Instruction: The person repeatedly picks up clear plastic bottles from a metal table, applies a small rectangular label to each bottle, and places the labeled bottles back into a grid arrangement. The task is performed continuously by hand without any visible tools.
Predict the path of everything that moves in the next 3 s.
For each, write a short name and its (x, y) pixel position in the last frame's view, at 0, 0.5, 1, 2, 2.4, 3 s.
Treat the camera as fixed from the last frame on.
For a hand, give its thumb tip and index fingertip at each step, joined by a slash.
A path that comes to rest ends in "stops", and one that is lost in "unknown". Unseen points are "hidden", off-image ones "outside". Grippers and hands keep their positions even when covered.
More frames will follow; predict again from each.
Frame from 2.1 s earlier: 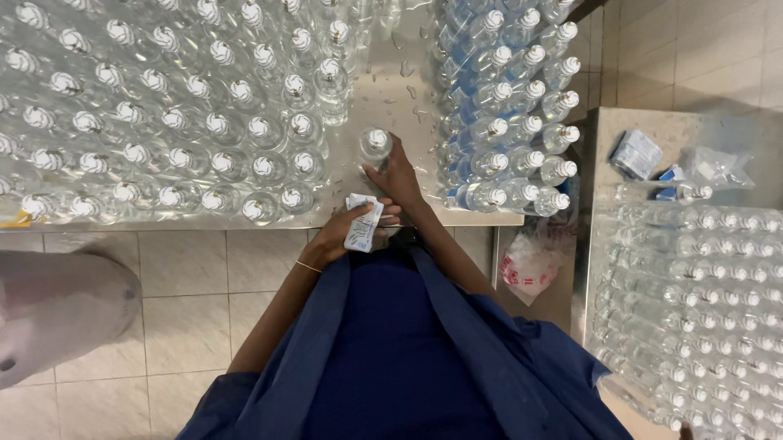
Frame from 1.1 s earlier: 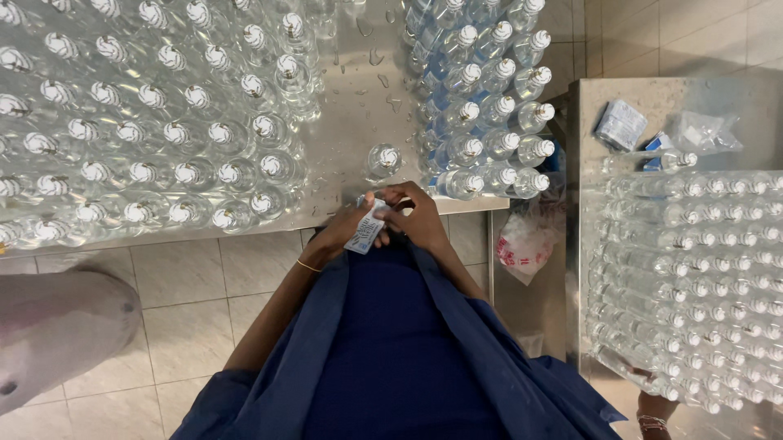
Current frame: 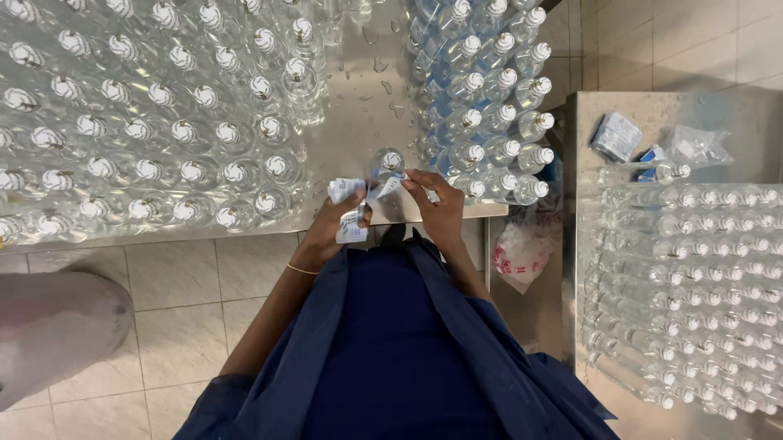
stack of blue and white labels: (349, 208) (354, 184) stops
blue and white sleeve label: (387, 185) (393, 164) (389, 163) (384, 174) stops
left hand: (363, 192)/(372, 192) (367, 162)/(373, 155) (377, 176)/(371, 159) (369, 179)/(365, 164) (367, 180)/(365, 165) (364, 185)/(362, 167)
right hand: (406, 182)/(409, 172) (414, 161)/(418, 149) (405, 176)/(426, 148) (379, 183)/(399, 144) (378, 184)/(395, 154) (379, 185)/(398, 158)

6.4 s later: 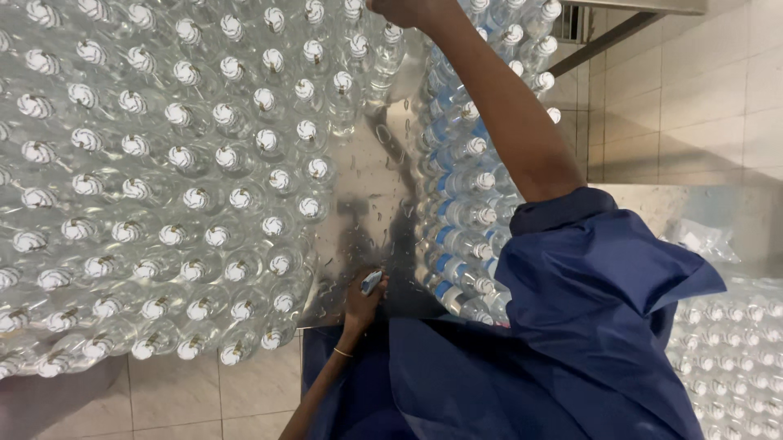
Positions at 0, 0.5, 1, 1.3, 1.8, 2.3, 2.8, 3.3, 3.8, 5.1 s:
stack of blue and white labels: (371, 282) (372, 286) (382, 285) (382, 290) (375, 284) (369, 281) (392, 282) (374, 255) (368, 247) (373, 371)
clear bottle with white cap: (385, 59) (390, 77) (374, 146) (360, 171) stops
clear bottle with white cap: hidden hidden (379, 105) (361, 124) (350, 135) stops
clear bottle with white cap: hidden hidden hidden hidden hidden (389, 54) (377, 227) (355, 221) stops
clear bottle with white cap: hidden hidden hidden hidden hidden hidden hidden hidden outside (409, 298)
left hand: (385, 281)/(382, 271) (386, 287)/(389, 278) (397, 286)/(400, 280) (397, 291)/(401, 288) (389, 286)/(394, 280) (384, 283)/(382, 271) (411, 282)/(410, 282) (390, 253)/(383, 244) (379, 247)/(377, 232) (383, 340)/(405, 348)

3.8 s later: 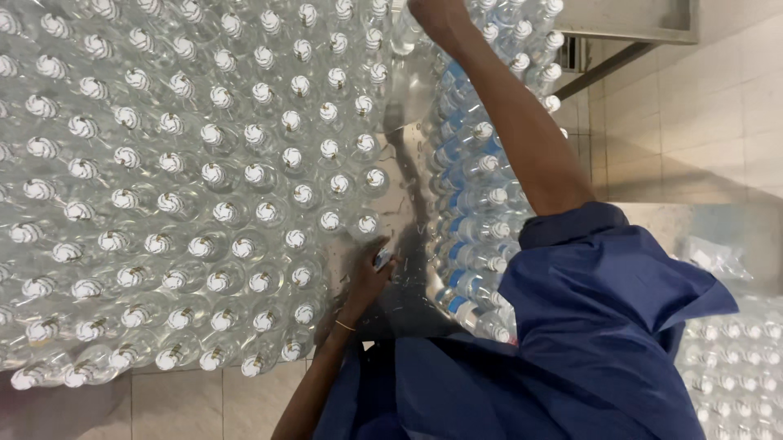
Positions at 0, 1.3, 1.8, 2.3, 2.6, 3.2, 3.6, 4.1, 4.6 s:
stack of blue and white labels: (383, 258) (391, 376) (407, 386) (381, 347) (393, 321) (394, 310) (391, 321) (382, 305) (381, 302)
clear bottle with white cap: (405, 29) (425, 305) (425, 305) (425, 305) (425, 305) (426, 306) (424, 305) (414, 292) (414, 289)
blue and white sleeve label: hidden hidden (416, 363) (428, 309) (431, 315) (425, 306) (421, 305) (411, 298) (411, 297)
left hand: (393, 258)/(391, 244) (402, 344)/(422, 354) (413, 351)/(437, 368) (395, 325)/(407, 312) (417, 325)/(408, 297) (409, 308)/(408, 290) (410, 319)/(406, 290) (395, 310)/(393, 285) (393, 306)/(393, 293)
right hand: (398, 48)/(410, 37) (406, 367)/(409, 336) (418, 358)/(424, 337) (445, 300)/(449, 291) (446, 307)/(448, 298) (425, 325)/(448, 285) (414, 323)/(446, 281) (404, 309)/(433, 266) (400, 308)/(427, 266)

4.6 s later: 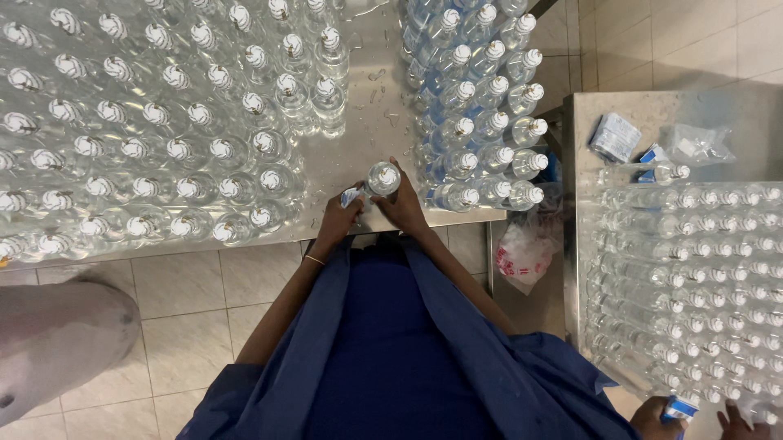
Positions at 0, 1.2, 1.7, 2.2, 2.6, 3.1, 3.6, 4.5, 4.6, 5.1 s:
stack of blue and white labels: (351, 196) (342, 208) (341, 205) (339, 204) (343, 207) (352, 218) (357, 225) (335, 175) (335, 159) (330, 140)
clear bottle with white cap: (328, 100) (328, 100) (328, 100) (328, 100) (322, 96) (371, 127) stops
clear bottle with white cap: (383, 180) (373, 166) outside hidden hidden hidden hidden hidden hidden hidden
blue and white sleeve label: (380, 187) (365, 173) outside hidden hidden hidden hidden hidden hidden hidden
blue and white sleeve label: hidden hidden hidden hidden hidden hidden (367, 209) (363, 135) (369, 121) (371, 122)
left hand: (362, 196)/(363, 188) (358, 209)/(358, 222) (353, 201)/(357, 203) (349, 199)/(350, 192) (351, 181)/(368, 183) (341, 177)/(387, 202) (354, 185)/(389, 205) (332, 134)/(359, 159) (336, 123)/(356, 142) (348, 132)/(344, 115)
right hand: (369, 196)/(394, 155) (376, 166)/(378, 150) outside unknown

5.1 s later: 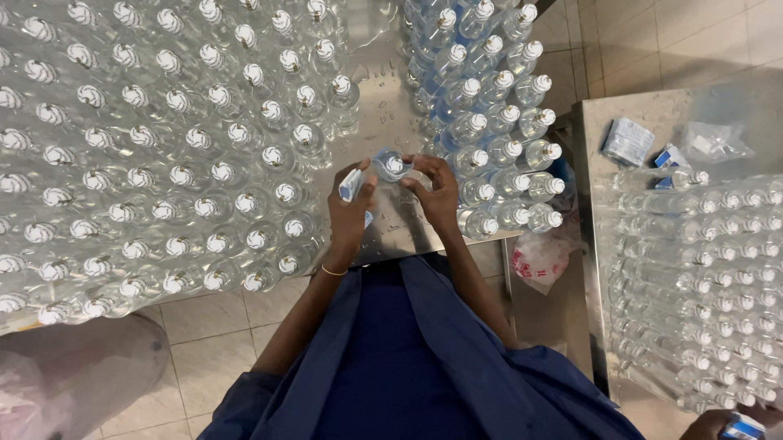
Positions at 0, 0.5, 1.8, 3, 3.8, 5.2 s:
stack of blue and white labels: (351, 187) (360, 182) (359, 187) (361, 200) (360, 213) (375, 258)
clear bottle with white cap: (391, 167) (393, 169) (392, 170) (385, 130) hidden hidden
blue and white sleeve label: (389, 166) (390, 168) (388, 177) (379, 148) hidden hidden
left hand: (368, 179)/(362, 161) (377, 176)/(376, 163) (366, 185)/(368, 169) (370, 194)/(375, 184) (370, 201)/(376, 194) (377, 227)/(400, 241)
right hand: (399, 178)/(415, 156) (384, 186)/(408, 141) (379, 191)/(401, 146) (391, 137)/(391, 102) unknown

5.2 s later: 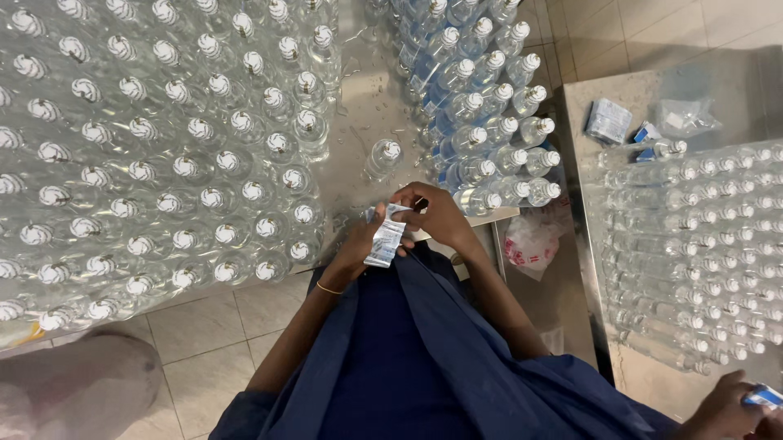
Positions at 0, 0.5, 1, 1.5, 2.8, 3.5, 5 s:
stack of blue and white labels: (384, 238) (380, 226) (353, 187) (359, 175) (352, 178) (350, 178) (357, 168)
blue and white sleeve label: (391, 218) (389, 202) (387, 150) (387, 158) (380, 164) (380, 166) (377, 150)
left hand: (385, 206)/(406, 222) (372, 186)/(406, 212) (358, 163)/(367, 165) (374, 171)/(369, 158) (358, 167)/(358, 158) (356, 171)/(357, 163) (364, 169)/(361, 155)
right hand: (396, 218)/(394, 199) (398, 196)/(402, 176) (404, 145)/(411, 135) (404, 161)/(409, 138) (374, 178)/(396, 128) (373, 178)/(390, 137) (381, 155)/(382, 124)

